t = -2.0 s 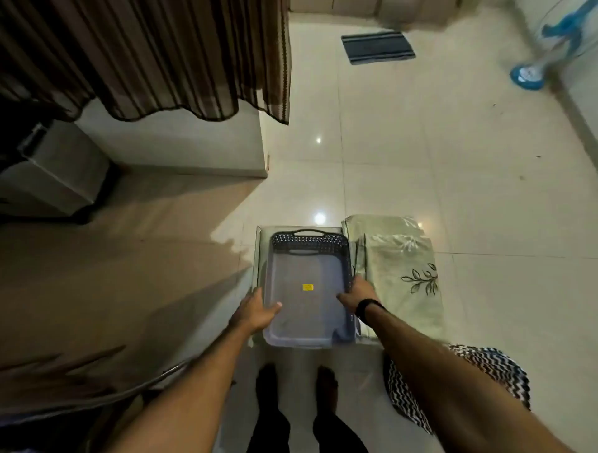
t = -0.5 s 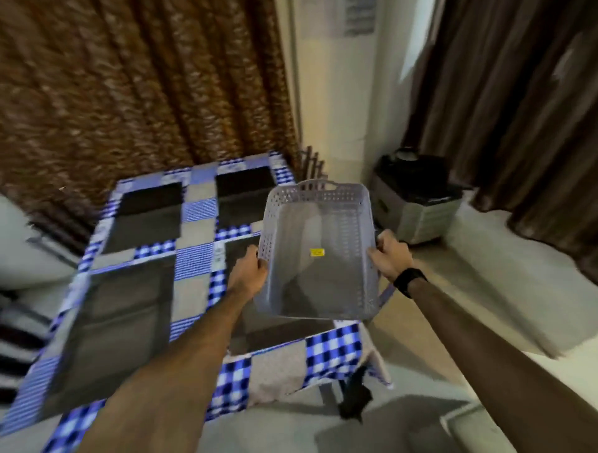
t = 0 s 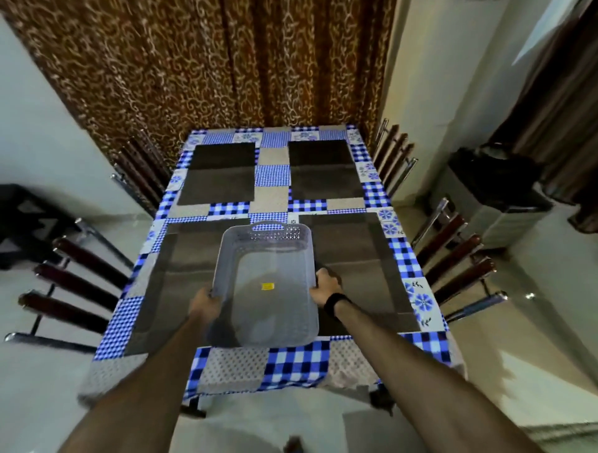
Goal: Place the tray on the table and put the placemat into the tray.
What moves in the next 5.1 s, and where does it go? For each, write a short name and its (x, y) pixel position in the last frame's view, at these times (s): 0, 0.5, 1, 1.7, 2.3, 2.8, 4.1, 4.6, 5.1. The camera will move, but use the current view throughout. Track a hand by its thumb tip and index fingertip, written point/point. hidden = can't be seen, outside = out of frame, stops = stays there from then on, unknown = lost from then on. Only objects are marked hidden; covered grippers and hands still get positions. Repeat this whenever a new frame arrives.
grey perforated plastic tray: (266, 285) (256, 294) stops
brown placemat: (355, 271) (355, 271) (349, 278) (371, 268) (313, 207) (254, 293) (293, 275) stops
brown placemat: (182, 285) (182, 285) (182, 285) (182, 285) (182, 285) (182, 285) (211, 295) (217, 287) (230, 236)
left hand: (220, 300)/(216, 299) (278, 255)/(274, 248) (332, 258)/(309, 260) (331, 247)/(323, 256) (300, 215)/(290, 191) (239, 290)/(231, 287) (155, 278)/(142, 281) (142, 260)/(144, 264) (162, 227)/(151, 219)
right hand: (308, 288)/(316, 283) (341, 272)/(345, 267) (385, 255)/(391, 257) (403, 253)/(405, 237) (320, 155)/(320, 146) (282, 258)/(309, 252) (227, 267)/(250, 266) (235, 249)/(242, 244) (231, 200)/(239, 198)

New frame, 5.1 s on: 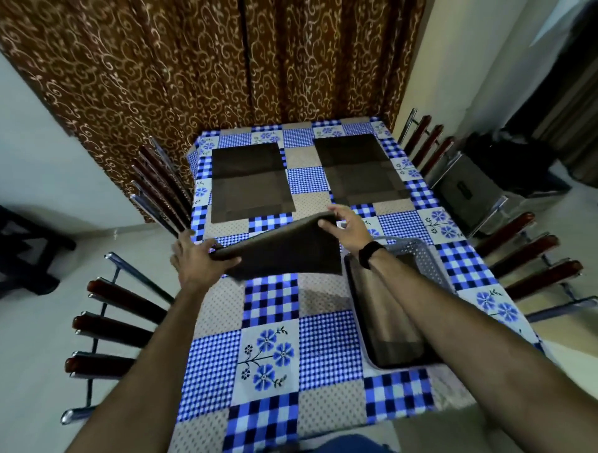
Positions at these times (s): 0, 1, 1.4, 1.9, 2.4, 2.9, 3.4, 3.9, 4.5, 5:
grey perforated plastic tray: (402, 304) (381, 302) (329, 289) (313, 301) stops
brown placemat: (280, 250) (372, 305) (329, 293) (307, 307) (307, 307) (307, 307) (307, 307) (307, 307) (307, 307) hidden
brown placemat: (249, 180) (249, 180) (249, 180) (249, 180) (249, 180) (252, 185) (249, 179) (253, 163) (312, 225) (317, 297)
left hand: (237, 260)/(219, 251) (369, 305)/(353, 302) (307, 309)/(310, 312) (256, 266)/(245, 270) (239, 194)/(231, 193) (221, 179)/(213, 184) (214, 178)/(211, 175) (227, 162)/(217, 146) (290, 213)/(283, 208) (298, 287)/(278, 291)
right hand: (320, 223)/(324, 219) (455, 315)/(457, 304) (406, 293)/(411, 303) (331, 255)/(346, 242) (286, 179)/(293, 181) (276, 171)/(284, 177) (282, 171)/(286, 160) (288, 153)/(292, 140) (310, 153)/(318, 143) (351, 248)/(361, 239)

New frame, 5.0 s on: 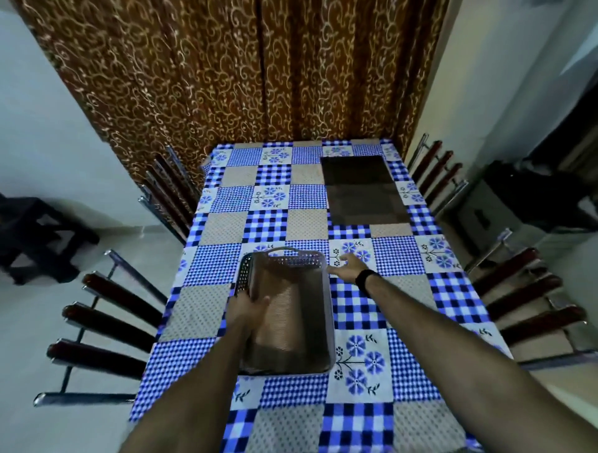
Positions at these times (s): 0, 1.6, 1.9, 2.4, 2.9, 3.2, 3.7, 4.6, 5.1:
grey perforated plastic tray: (285, 311) (285, 311) (285, 311) (285, 311) (285, 311) (285, 311) (296, 320) outside outside
brown placemat: (285, 311) hidden hidden (291, 258) (291, 258) hidden hidden hidden hidden
brown placemat: (362, 190) (367, 194) (371, 181) (349, 150) (293, 235) (275, 306) (276, 310) outside outside
left hand: (268, 299)/(251, 301) (335, 181)/(337, 180) (336, 163)/(330, 158) (312, 163)/(301, 161) (280, 221)/(277, 214) (268, 282)/(263, 281) (241, 307)/(231, 311) (503, 441)/(503, 437) outside
right hand: (325, 267)/(340, 258) (397, 180)/(398, 181) (403, 169)/(406, 159) (368, 117)/(371, 114) (302, 169)/(338, 142) (320, 244)/(351, 227) (325, 311)/(333, 299) outside outside

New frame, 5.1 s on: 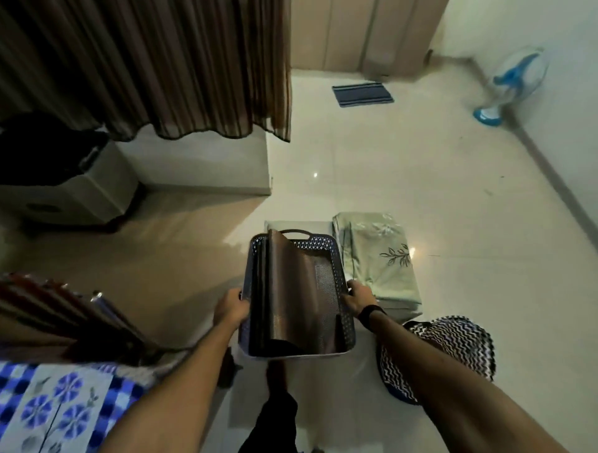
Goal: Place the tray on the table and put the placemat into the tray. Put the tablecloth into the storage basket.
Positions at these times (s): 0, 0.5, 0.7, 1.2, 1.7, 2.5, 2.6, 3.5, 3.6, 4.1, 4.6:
grey perforated plastic tray: (297, 294) (304, 244) (303, 247) (308, 244) hidden hidden hidden hidden hidden hidden hidden
brown placemat: (295, 294) (303, 245) (302, 248) (309, 246) hidden hidden hidden hidden hidden hidden hidden
blue checkered patchwork tablecloth: (65, 411) (65, 411) (65, 411) (65, 411) (65, 411) outside outside outside outside outside outside
left hand: (249, 299)/(252, 300) (268, 255)/(274, 254) (274, 256)/(276, 258) (225, 238)/(217, 238) outside outside outside outside outside outside outside
right hand: (343, 295)/(345, 293) (338, 253)/(339, 251) (334, 258)/(339, 256) (275, 213)/(275, 211) (84, 303)/(87, 301) outside outside outside outside outside outside

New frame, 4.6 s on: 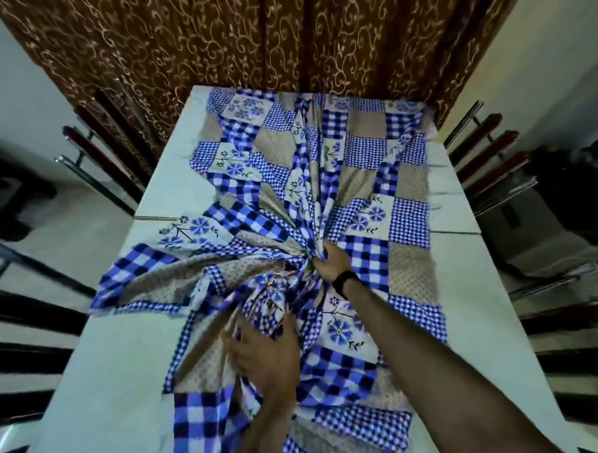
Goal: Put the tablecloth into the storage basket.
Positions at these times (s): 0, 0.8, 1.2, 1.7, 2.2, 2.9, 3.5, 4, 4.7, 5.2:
blue checkered patchwork tablecloth: (294, 266) (285, 263) (280, 259) (304, 255) (306, 265) (293, 303) (303, 305) outside outside outside
left hand: (286, 309)/(241, 313) (282, 301)/(232, 288) (295, 299)/(249, 278) (292, 315)/(252, 285) (305, 311)/(255, 269) (283, 340)/(272, 288) (255, 311)/(244, 295) outside/(400, 447) outside outside
right hand: (311, 257)/(324, 241) (316, 261)/(331, 241) (289, 342)/(293, 336) (329, 269)/(342, 255) (337, 291)/(343, 296) (300, 297)/(319, 261) (302, 347)/(316, 295) outside unknown

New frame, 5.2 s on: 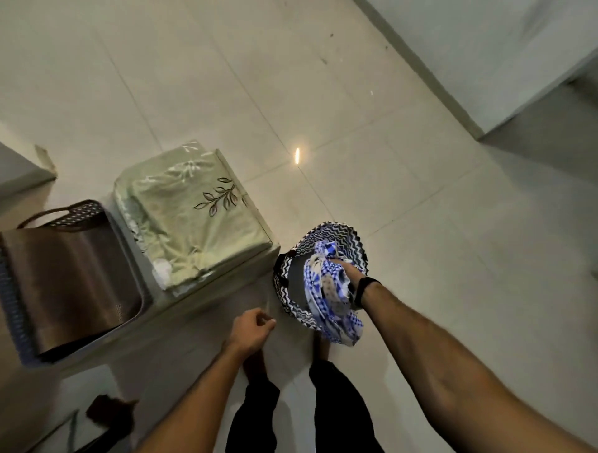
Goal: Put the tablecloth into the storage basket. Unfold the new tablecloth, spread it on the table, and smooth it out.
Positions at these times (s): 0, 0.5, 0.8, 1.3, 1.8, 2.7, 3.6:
blue checkered patchwork tablecloth: (330, 291) (318, 270) (318, 270) (318, 270) (318, 270) (318, 270) hidden
black and white zigzag storage basket: (318, 273) (318, 273) (319, 245) (324, 271) (326, 273) (326, 273) hidden
light green leaf-print tablecloth: (190, 215) (190, 215) (190, 215) (190, 215) (195, 210) (168, 225) hidden
left hand: (273, 321)/(270, 322) (291, 285)/(287, 288) (295, 258)/(293, 260) (267, 301)/(266, 304) (190, 249)/(159, 251) (50, 227)/(72, 237) unknown
right hand: (326, 259)/(331, 274) (334, 251)/(331, 256) (324, 246)/(331, 235) (313, 309)/(314, 304) (259, 236)/(266, 225) (161, 174)/(173, 174) unknown

